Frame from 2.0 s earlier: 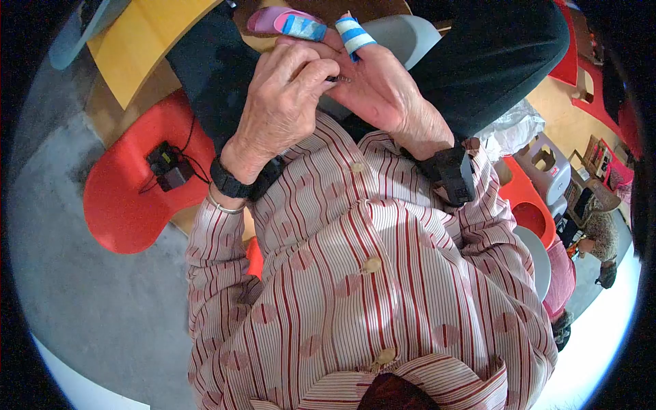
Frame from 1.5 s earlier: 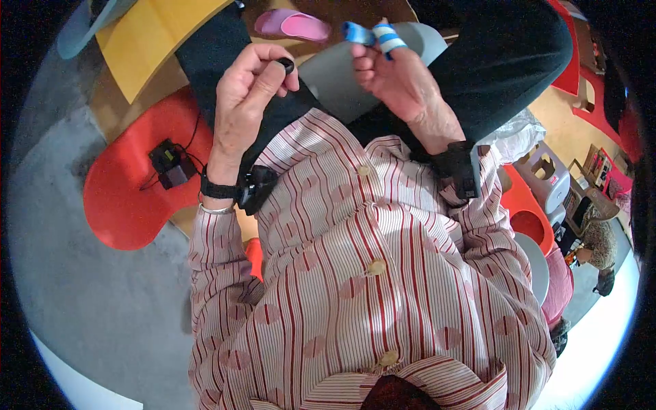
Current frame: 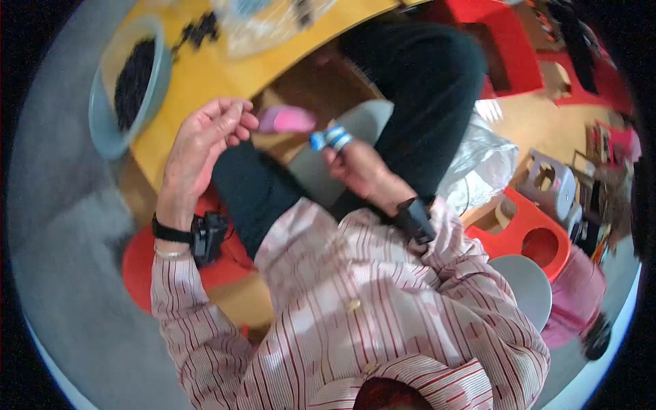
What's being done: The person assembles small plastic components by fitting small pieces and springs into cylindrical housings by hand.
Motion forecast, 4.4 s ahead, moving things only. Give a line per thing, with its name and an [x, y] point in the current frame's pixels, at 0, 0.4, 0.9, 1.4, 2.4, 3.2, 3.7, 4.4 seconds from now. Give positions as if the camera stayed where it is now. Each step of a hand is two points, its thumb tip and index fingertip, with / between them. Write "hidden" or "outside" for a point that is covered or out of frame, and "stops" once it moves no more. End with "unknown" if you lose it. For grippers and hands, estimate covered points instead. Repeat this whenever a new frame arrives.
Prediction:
left hand: [236, 109]/[248, 107] [217, 177]/[227, 173] [233, 163]/[242, 162] [234, 173]/[243, 171] [295, 142]/[307, 133] [241, 168]/[231, 178] [240, 190]/[238, 179] [246, 211]/[244, 195]
right hand: [333, 125]/[324, 143] [334, 127]/[328, 138] [339, 131]/[334, 136] [330, 131]/[326, 141] [249, 96]/[264, 129] [308, 100]/[289, 98] [320, 86]/[306, 80] [319, 86]/[306, 79]

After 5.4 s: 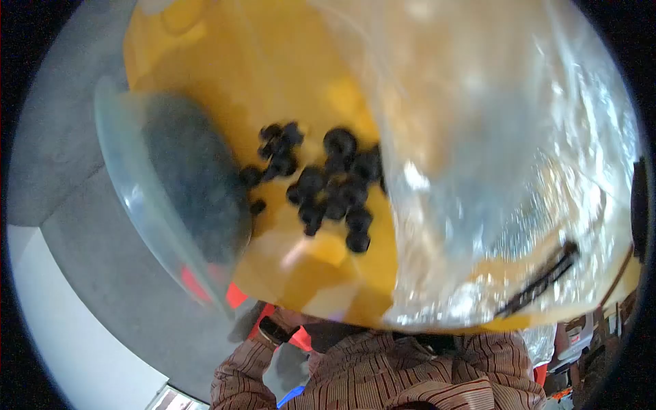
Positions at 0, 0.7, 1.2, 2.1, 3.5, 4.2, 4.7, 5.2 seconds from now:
small black cylindrical plastic plug: hidden hidden hidden hidden hidden [323, 357] [324, 371] [325, 383]
left hand: [321, 311]/[323, 289] [322, 300]/[311, 301] [281, 321]/[320, 315] [343, 349]/[360, 330] [332, 359]/[342, 338] [308, 358]/[330, 353] [311, 357]/[336, 362] [309, 359]/[334, 364]
right hand: [448, 224]/[438, 203] [407, 264]/[390, 246] [409, 302]/[397, 290] [405, 313]/[396, 307] [428, 367]/[429, 378] [455, 358]/[443, 370] [362, 366]/[343, 383] [358, 362]/[334, 377]

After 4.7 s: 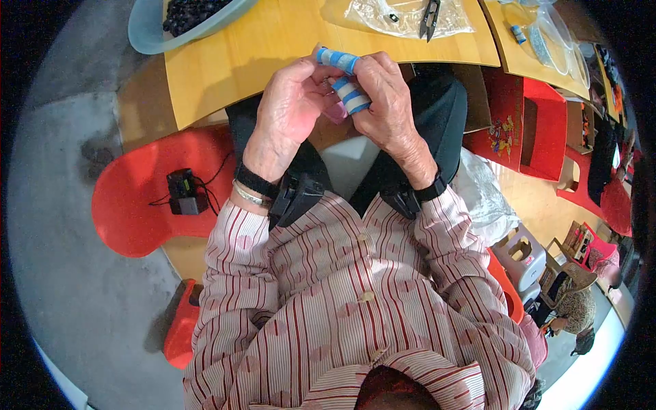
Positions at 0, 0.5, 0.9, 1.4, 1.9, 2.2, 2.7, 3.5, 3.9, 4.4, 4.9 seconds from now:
small black cylindrical plastic plug: [322, 59] [326, 68] [329, 76] [353, 101] [351, 105] [347, 104] [337, 97] [318, 86] [324, 82] [332, 88] [357, 104]
black ring-shaped plastic housing: [394, 17] [394, 17] [394, 17] [394, 17] [394, 17] [394, 17] [394, 17] [373, 36] [339, 101] [349, 102] [386, 97]
small metal spring: hidden hidden [363, 83] [361, 102] [354, 102] [350, 102] [339, 95] [320, 84] [327, 79] [334, 85] [360, 103]
left hand: [307, 54]/[330, 60] [306, 51]/[330, 52] [337, 84]/[329, 69] [346, 108]/[342, 91] [348, 113]/[348, 98] [351, 116]/[348, 101] [345, 113]/[342, 100] [326, 95]/[324, 82] [334, 90]/[328, 77] [342, 94]/[335, 80] [365, 116]/[358, 98]
right hand: [349, 93]/[343, 68] [343, 92]/[333, 63] [374, 90]/[380, 55] [378, 109]/[374, 81] [372, 116]/[372, 85] [389, 108]/[384, 82] [370, 124]/[352, 94] [383, 45]/[381, 13] [354, 105]/[342, 56] [357, 114]/[362, 65] [388, 104]/[392, 64]

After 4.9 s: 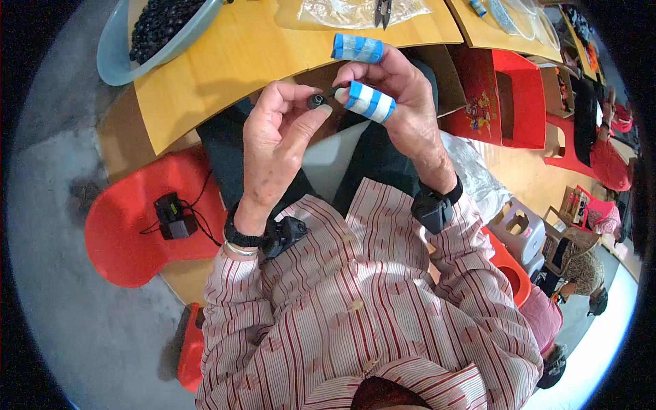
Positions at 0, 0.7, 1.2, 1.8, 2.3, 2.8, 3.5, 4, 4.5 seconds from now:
small black cylindrical plastic plug: [315, 100] [332, 111] [328, 118] [332, 120] [340, 129] [337, 131] [333, 133] hidden hidden
black ring-shaped plastic housing: [341, 87] [348, 108] [345, 115] [346, 119] [347, 128] [345, 130] [342, 134] hidden hidden
small metal spring: [318, 98] [336, 109] hidden hidden hidden hidden hidden hidden hidden
left hand: [325, 110]/[315, 94] [334, 124]/[326, 106] [325, 125]/[323, 107] [326, 128]/[327, 110] [329, 134]/[337, 122] [321, 134]/[331, 125] [332, 137]/[335, 123] [329, 143]/[335, 131] [322, 155]/[327, 141]
right hand: [345, 93]/[344, 53] [355, 112]/[352, 66] [351, 123]/[350, 80] [352, 127]/[354, 84] [347, 135]/[347, 93] [337, 135]/[336, 95] [352, 145]/[329, 142] [333, 152]/[326, 145] [323, 165]/[319, 152]

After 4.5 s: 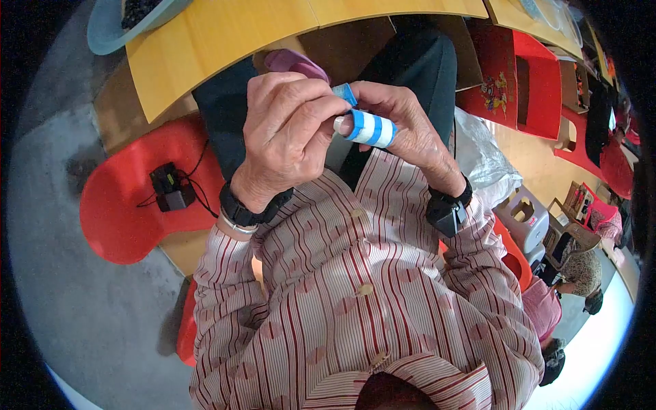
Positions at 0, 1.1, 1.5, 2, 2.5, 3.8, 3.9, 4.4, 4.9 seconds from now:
small black cylindrical plastic plug: hidden hidden hidden hidden [336, 121] [331, 109] [324, 102] [330, 107] [332, 110]
black ring-shaped plastic housing: hidden hidden hidden hidden [336, 117] [338, 108] stops
left hand: [334, 118]/[342, 102] [324, 115]/[340, 100] [323, 117]/[336, 101] [317, 119]/[332, 95] [350, 163]/[330, 89] [331, 116]/[329, 99] [327, 113]/[321, 97] [334, 117]/[332, 98] [332, 122]/[333, 104]
right hand: [335, 130]/[331, 115] [331, 124]/[326, 102] [323, 127]/[323, 106] [324, 128]/[322, 107] [322, 153]/[323, 110] [347, 112]/[329, 114] [366, 92]/[351, 78] [348, 105]/[345, 70] [348, 102]/[344, 70]

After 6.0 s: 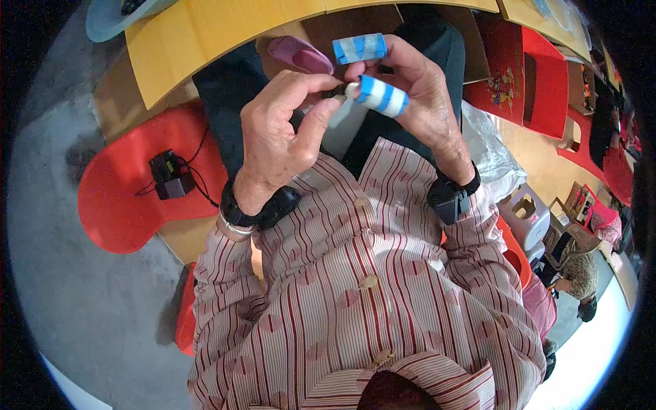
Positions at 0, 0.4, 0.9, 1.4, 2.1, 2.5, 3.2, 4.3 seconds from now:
small black cylindrical plastic plug: [332, 92] [348, 111] hidden hidden [330, 123] [330, 118] hidden hidden
black ring-shaped plastic housing: [342, 89] [356, 112] hidden hidden [329, 119] [329, 115] [339, 104] hidden
left hand: [329, 102]/[331, 85] [338, 116]/[348, 97] [336, 125]/[354, 107] [316, 128]/[341, 115] [320, 152]/[313, 93] [343, 154]/[331, 92] [346, 133]/[340, 85] [327, 200]/[345, 191]
right hand: [352, 93]/[347, 50] [359, 133]/[331, 107] [337, 148]/[331, 114] [328, 155]/[320, 115] [318, 154]/[319, 113] [321, 141]/[327, 112] [327, 129]/[334, 103] [331, 219]/[329, 194]

